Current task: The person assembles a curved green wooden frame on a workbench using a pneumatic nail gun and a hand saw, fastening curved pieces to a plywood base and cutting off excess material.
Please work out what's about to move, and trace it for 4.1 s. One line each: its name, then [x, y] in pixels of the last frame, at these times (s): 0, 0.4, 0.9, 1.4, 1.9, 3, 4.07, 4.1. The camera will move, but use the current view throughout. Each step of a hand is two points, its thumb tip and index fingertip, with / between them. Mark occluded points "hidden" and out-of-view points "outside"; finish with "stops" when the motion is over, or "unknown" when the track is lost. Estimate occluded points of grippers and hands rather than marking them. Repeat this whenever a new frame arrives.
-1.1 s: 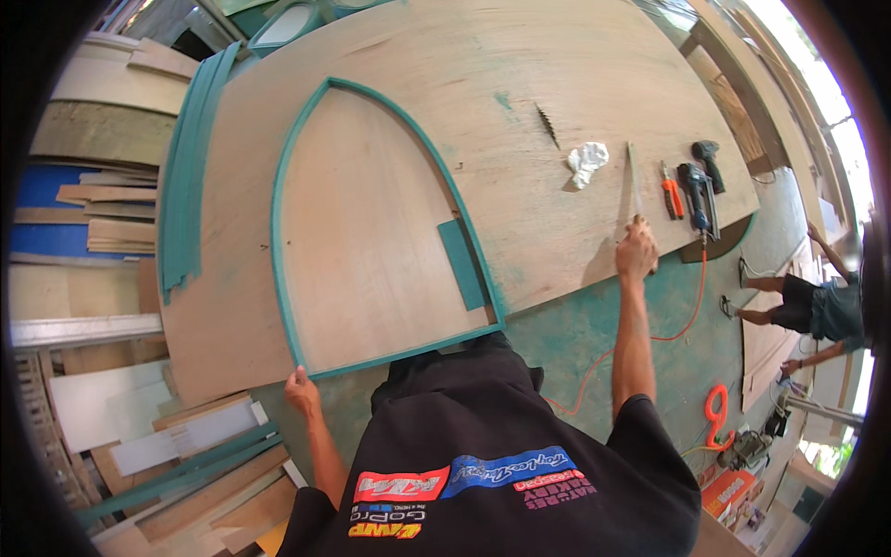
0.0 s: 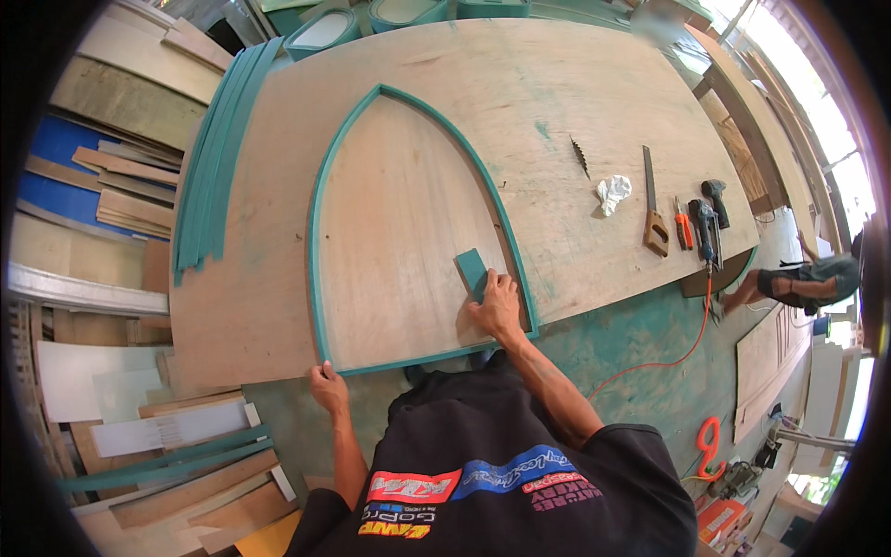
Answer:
short green wood offcut: [473, 274] [585, 323] [536, 435] hidden hidden hidden hidden hidden
left hand: [327, 362]/[327, 371] [331, 362]/[322, 361] [326, 355]/[315, 355] [321, 354]/[308, 357] [329, 355]/[321, 357] stops
right hand: [475, 304]/[494, 271] [584, 332]/[596, 311] [534, 427]/[540, 435] [592, 341]/[593, 352] [513, 386]/[515, 382] [570, 334]/[553, 314] unknown

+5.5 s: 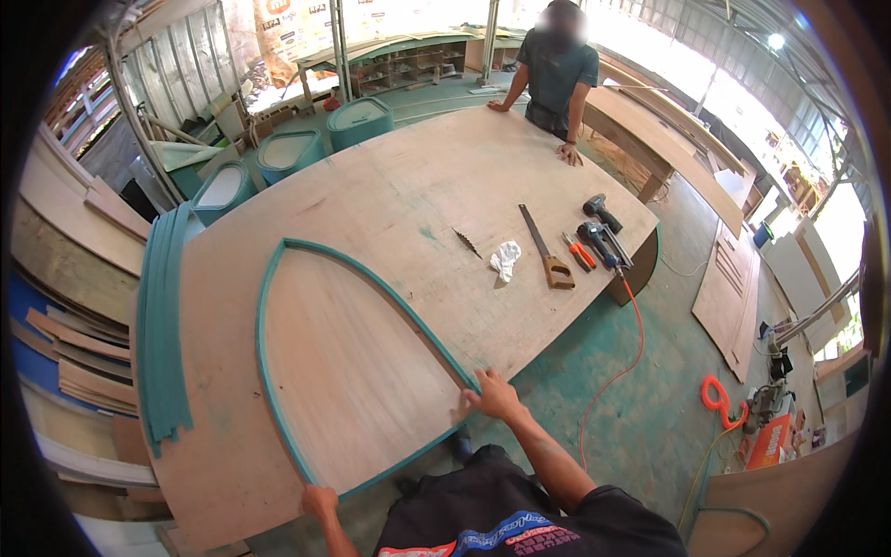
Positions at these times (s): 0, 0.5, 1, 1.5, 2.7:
right hand: [466, 392]/[477, 373] [473, 401]/[481, 400] stops

